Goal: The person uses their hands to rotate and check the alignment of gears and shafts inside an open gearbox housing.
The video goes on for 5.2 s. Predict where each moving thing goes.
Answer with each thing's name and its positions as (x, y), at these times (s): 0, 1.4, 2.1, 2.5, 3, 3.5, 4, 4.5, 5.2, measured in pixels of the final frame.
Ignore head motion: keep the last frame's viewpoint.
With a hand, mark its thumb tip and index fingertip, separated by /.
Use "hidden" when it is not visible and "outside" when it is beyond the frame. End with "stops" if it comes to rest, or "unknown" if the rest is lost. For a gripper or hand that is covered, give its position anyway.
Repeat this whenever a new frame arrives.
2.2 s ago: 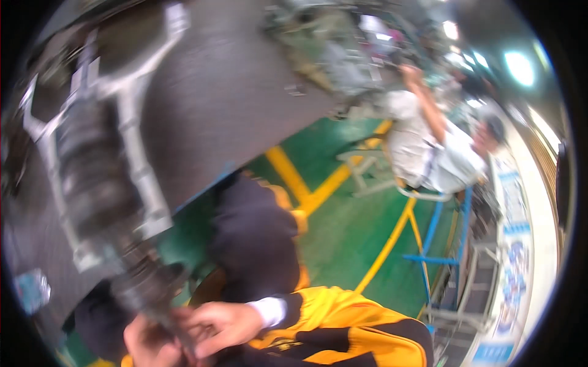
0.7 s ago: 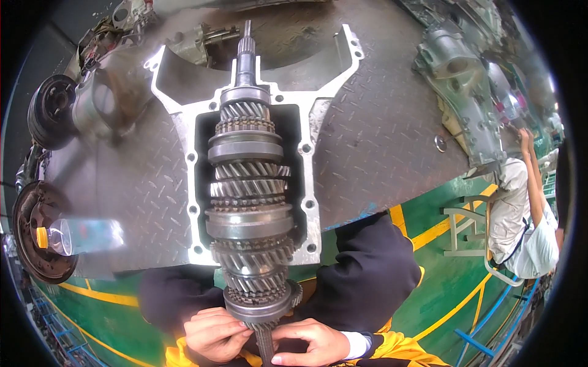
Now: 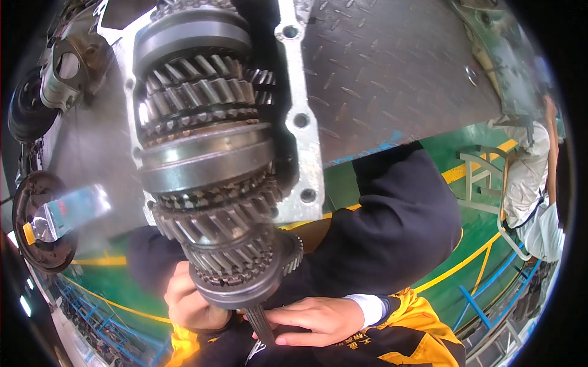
steel transmission shaft with gears: (211, 170) (206, 124) (204, 136) (216, 151) (244, 165) (244, 163) (231, 152) (236, 152) (261, 155)
left hand: (228, 276)/(219, 282) (216, 261)/(202, 250) (203, 257)/(199, 241) (223, 287)/(200, 259) (243, 289)/(210, 261) (241, 294)/(200, 251) (241, 276)/(200, 244) (239, 274)/(200, 244) (254, 264)/(210, 241)
right hand: (283, 342)/(251, 313) (273, 292)/(263, 266) (277, 298)/(268, 275) (283, 312)/(263, 291) (283, 336)/(246, 306) (270, 343)/(245, 301) (272, 338)/(249, 308) (277, 337)/(240, 301) (276, 346)/(245, 312)

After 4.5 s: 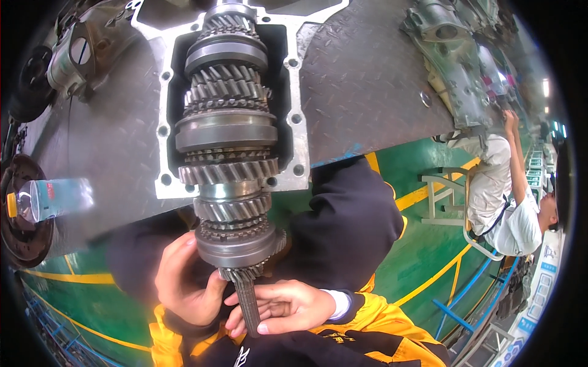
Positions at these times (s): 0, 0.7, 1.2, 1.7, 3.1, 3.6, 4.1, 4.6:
steel transmission shaft with gears: (229, 156) (250, 160) (252, 156) (245, 162) (207, 139) (216, 137) (237, 159) (194, 128)
left hand: (225, 268)/(190, 236) (238, 260)/(202, 231) (247, 256)/(202, 226) (237, 253)/(198, 229) (226, 253)/(184, 211) (227, 245)/(181, 210) (245, 248)/(200, 220) (225, 248)/(174, 209)
right hand: (264, 332)/(224, 298) (264, 343)/(230, 310) (262, 347)/(242, 318) (262, 340)/(243, 317) (244, 325)/(213, 306) (243, 328)/(234, 293) (265, 329)/(235, 307) (237, 323)/(218, 299)

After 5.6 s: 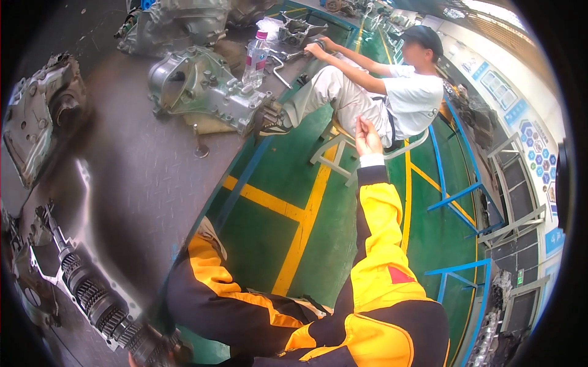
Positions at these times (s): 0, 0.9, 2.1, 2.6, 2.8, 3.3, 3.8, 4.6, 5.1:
left hand: (165, 350)/(132, 353) (165, 349)/(132, 353) (167, 351)/(133, 353) (167, 356)/(133, 349) (168, 356)/(134, 350) (166, 358)/(135, 350) (162, 355)/(134, 346) (170, 355)/(137, 351) (175, 357)/(138, 349)
right hand: (363, 121)/(366, 121) (378, 104)/(377, 105) (382, 106)/(380, 105) (232, 289)/(233, 277) (218, 318)/(224, 310) outside outside outside outside

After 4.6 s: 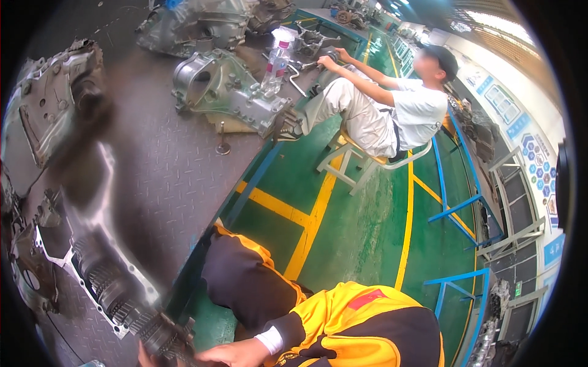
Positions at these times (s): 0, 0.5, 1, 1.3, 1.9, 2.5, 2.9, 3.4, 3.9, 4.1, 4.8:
steel transmission shaft with gears: (112, 292) (110, 294) (113, 298) (113, 298) (114, 295) (120, 290) (145, 300) (147, 299) (143, 300) (143, 295) (147, 282)
left hand: (178, 347)/(143, 341) (183, 349)/(145, 340) (180, 348)/(142, 339) (179, 353)/(142, 343) (176, 349)/(138, 342) (183, 350)/(144, 338) (188, 349)/(145, 345) (200, 340)/(148, 339) (193, 362)/(158, 357) (192, 357)/(164, 355) (193, 351)/(179, 354)
right hand: outside outside outside outside outside outside outside outside outside/(222, 364) (216, 352)/(208, 343) (216, 350)/(221, 344)

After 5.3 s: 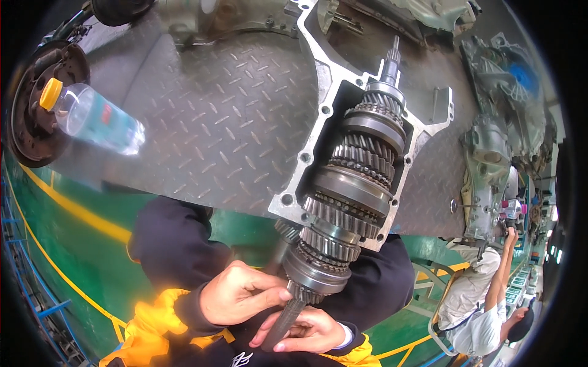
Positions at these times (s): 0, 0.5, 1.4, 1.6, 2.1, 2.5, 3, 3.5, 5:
steel transmission shaft with gears: (347, 200) (352, 198) (345, 198) (345, 198) (353, 198) (351, 197) (345, 197) (337, 192) (352, 195)
left hand: (285, 296)/(289, 295) (279, 307)/(292, 292) (273, 317)/(286, 289) (272, 318)/(284, 290) (274, 326)/(289, 297) (278, 338)/(305, 299) (276, 352)/(309, 301) (276, 344)/(305, 297) (284, 341)/(312, 302)
right hand: (281, 349)/(258, 328) (268, 349)/(268, 323) (277, 344)/(255, 312) (270, 344)/(267, 315) (289, 339)/(268, 330) (281, 322)/(265, 328) (286, 339)/(259, 330) (264, 318)/(282, 347) (287, 324)/(268, 338)

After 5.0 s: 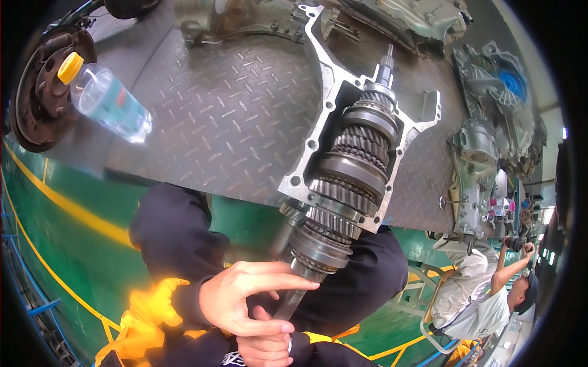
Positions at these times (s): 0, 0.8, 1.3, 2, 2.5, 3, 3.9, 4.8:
left hand: (290, 324)/(316, 283) (301, 326)/(322, 280) (300, 324)/(321, 281) (303, 322)/(319, 283) (296, 319)/(313, 283) (296, 327)/(320, 283) (307, 323)/(326, 285) (306, 318)/(325, 287)
right hand: (287, 313)/(269, 327) (344, 265)/(359, 245) (348, 260)/(364, 250) (293, 328)/(278, 303) (272, 342)/(268, 306) (277, 332)/(268, 308) (371, 192)/(381, 167) (381, 186)/(395, 167)

